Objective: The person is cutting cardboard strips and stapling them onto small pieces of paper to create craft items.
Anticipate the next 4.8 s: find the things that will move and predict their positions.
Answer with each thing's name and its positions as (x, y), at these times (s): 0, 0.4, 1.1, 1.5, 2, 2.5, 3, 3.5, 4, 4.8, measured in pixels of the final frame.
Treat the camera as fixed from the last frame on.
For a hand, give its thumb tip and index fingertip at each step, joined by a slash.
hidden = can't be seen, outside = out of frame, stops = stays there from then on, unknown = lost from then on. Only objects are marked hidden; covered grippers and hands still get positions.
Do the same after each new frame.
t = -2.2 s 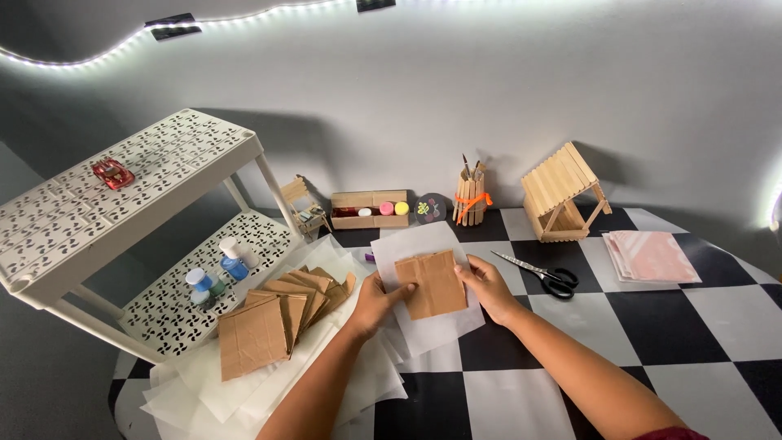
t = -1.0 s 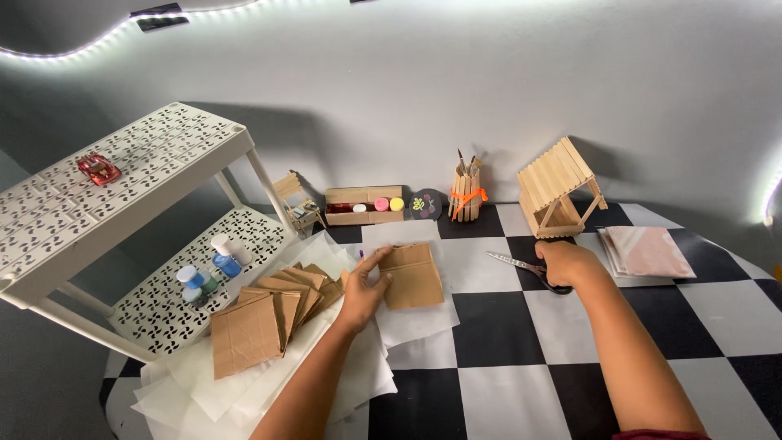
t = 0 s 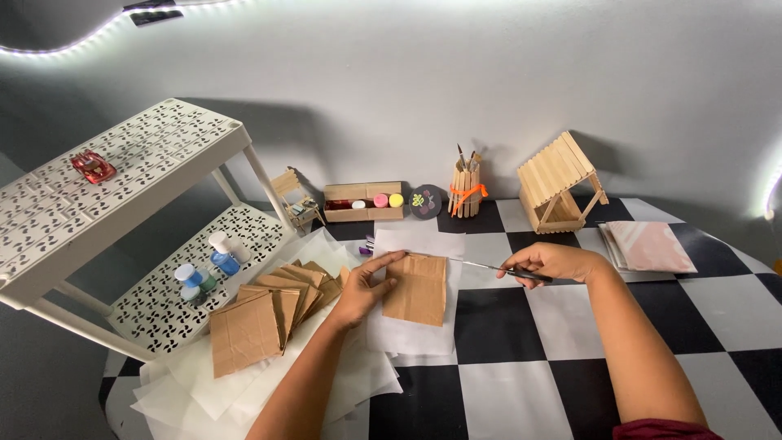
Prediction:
white paper with cardboard square: (415, 290) (416, 291) (409, 281) (401, 270) (397, 268) (398, 268) (397, 267) (413, 271) (436, 282) (421, 272)
black-handled scissors: (503, 270) (504, 269) (519, 270) (488, 294) (486, 295) (487, 293) (487, 293) (458, 257) (465, 248) (474, 244)
left hand: (400, 284)/(404, 252) (399, 285)/(405, 253) (395, 278)/(396, 247) (385, 270)/(381, 236) (382, 267)/(377, 233) (381, 268)/(376, 235) (380, 266)/(375, 233) (396, 274)/(392, 241) (339, 251)/(386, 235) (398, 279)/(384, 269)
right hand: (519, 286)/(500, 273) (520, 285)/(499, 270) (524, 288)/(504, 275) (511, 317)/(483, 296) (510, 315)/(485, 296) (510, 307)/(486, 294) (510, 307)/(487, 294) (435, 282)/(440, 259) (459, 274)/(458, 239) (456, 254)/(467, 227)

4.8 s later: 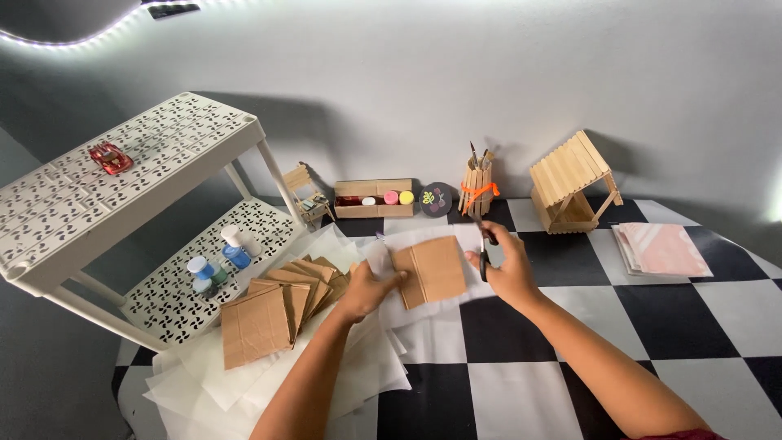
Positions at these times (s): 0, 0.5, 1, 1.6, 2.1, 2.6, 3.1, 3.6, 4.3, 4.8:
white paper with cardboard square: (429, 271) (362, 223) (368, 226) (365, 228) (372, 238) (369, 239) (367, 238) (411, 279) (419, 285) (422, 287)
black-handled scissors: (484, 244) (428, 299) (426, 301) (430, 299) (448, 276) (449, 278) (483, 267) (517, 253) stops
left hand: (406, 279)/(392, 268) (354, 234)/(332, 230) (364, 240)/(340, 231) (355, 239)/(333, 232) (353, 252)/(340, 238) (351, 251)/(341, 237) (350, 251)/(340, 238) (386, 280)/(381, 264) (398, 287)/(395, 270) (402, 289)/(397, 277)
right hand: (464, 254)/(477, 228) (429, 324)/(436, 319) (426, 326)/(429, 318) (430, 313)/(431, 317) (443, 284)/(441, 288) (443, 293)/(443, 292) (492, 299)/(491, 264) (496, 261)/(496, 267) (459, 280)/(466, 279) (448, 274)/(452, 275)

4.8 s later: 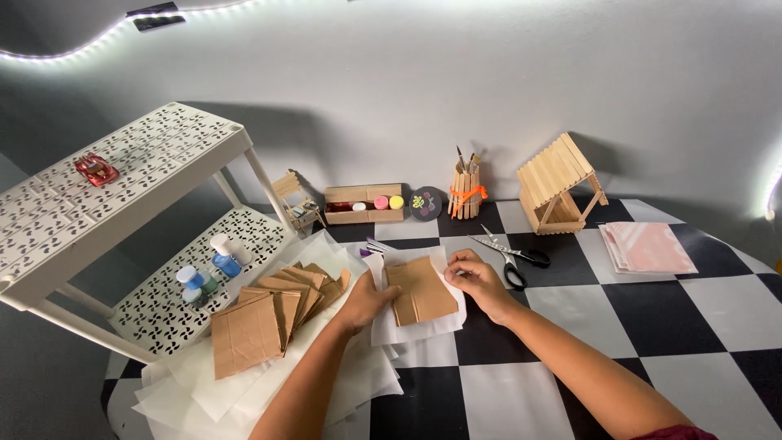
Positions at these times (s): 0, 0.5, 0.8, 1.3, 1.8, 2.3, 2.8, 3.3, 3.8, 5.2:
white paper with cardboard square: (419, 291) (418, 291) (423, 278) (430, 282) (428, 288) (428, 298) (376, 245) (339, 236) (370, 240) (377, 240)
purple stapler: (373, 249) (373, 249) (373, 249) (373, 249) (373, 249) (373, 249) (378, 250) (384, 251) hidden (421, 293)
left hand: (399, 294)/(394, 282) (405, 293)/(396, 274) (367, 251)/(387, 249) (405, 282)/(408, 266) (409, 284)/(421, 263) (417, 305)/(432, 290) (366, 258)/(370, 232) (333, 252)/(327, 223) (366, 251)/(355, 221) (395, 264)/(359, 230)
right hand: (445, 277)/(449, 279) (450, 281)/(447, 275) (456, 271)/(453, 268) (450, 276)/(451, 273) (448, 279)/(446, 273) (440, 284)/(442, 282) (445, 275)/(442, 267) (392, 252)/(386, 247) (412, 225)/(398, 234) (419, 290)/(418, 268)

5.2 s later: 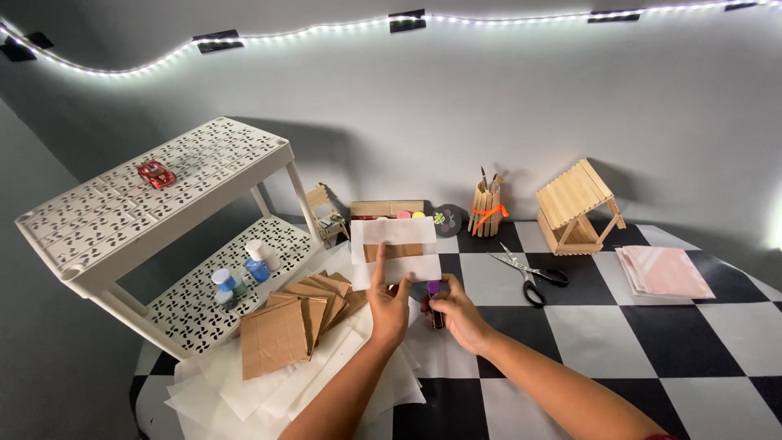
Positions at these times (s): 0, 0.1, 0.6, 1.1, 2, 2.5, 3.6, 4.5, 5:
white paper with cardboard square: (395, 252) (396, 252) (412, 257) (420, 264) (429, 245) (423, 245) (419, 255) (453, 302) (427, 312)
purple stapler: (435, 302) (438, 302) (441, 308) (446, 313) (476, 284) (449, 308) (449, 288) (484, 288) (506, 287)
left hand: (410, 275)/(378, 241) (412, 277)/(380, 244) (425, 285)/(395, 247) (432, 295)/(409, 254) (419, 286)/(381, 250) (418, 282)/(382, 249) (415, 284)/(385, 248) (415, 313)/(407, 248) (411, 285)/(386, 245)
right hand: (431, 302)/(432, 281) (433, 288)/(430, 279) (435, 287)/(425, 290) (437, 287)/(430, 297) (455, 276)/(465, 265) (435, 287)/(434, 291) (428, 296)/(438, 287) (460, 276)/(462, 277) (448, 297)/(443, 292)

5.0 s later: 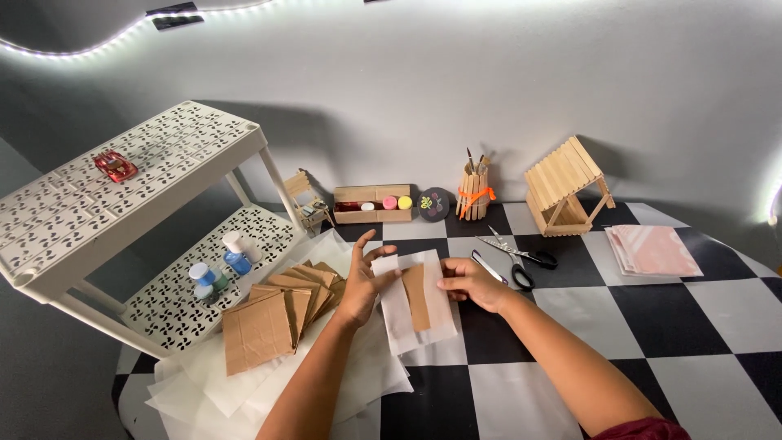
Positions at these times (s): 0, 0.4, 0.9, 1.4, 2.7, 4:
white paper with cardboard square: (417, 299) (423, 246) (415, 249) (414, 247) (422, 246) (400, 252)
purple stapler: (487, 266) (487, 266) (487, 266) (487, 266) (442, 302) (436, 294)
left hand: (399, 273)/(373, 232) (394, 261)/(374, 236) (421, 280)/(407, 271) (404, 268)/(398, 268) (416, 272)/(406, 260) (390, 270)/(385, 265)
right hand: (438, 284)/(433, 278) (445, 261)/(447, 258) (440, 260)/(445, 260) (445, 253)/(445, 263) (420, 280)/(427, 290) (426, 262)/(427, 272)

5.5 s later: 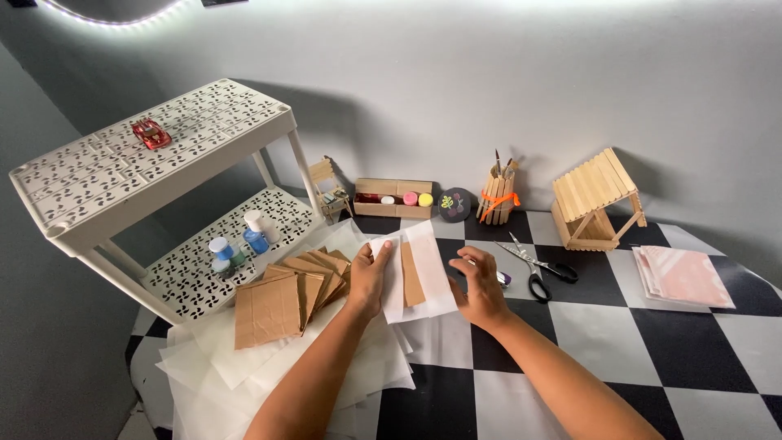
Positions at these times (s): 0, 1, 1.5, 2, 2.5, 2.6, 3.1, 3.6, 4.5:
white paper with cardboard square: (414, 273) (424, 249) (427, 247) (420, 249) (430, 254) stops
left hand: (389, 242)/(387, 248) (414, 275)/(403, 247) (415, 277)/(405, 246) (399, 261)/(379, 230) (418, 271)/(409, 258) (416, 267)/(408, 261) (414, 261)/(411, 259) (410, 259)/(407, 264) (414, 267)/(410, 265)
right hand: (447, 273)/(448, 263) (422, 286)/(421, 287) (427, 282)/(428, 286) (446, 274)/(444, 263) (455, 263)/(453, 264) (454, 264)/(452, 265) (453, 264)/(461, 254) (454, 260)/(454, 269) (453, 265)/(460, 255)

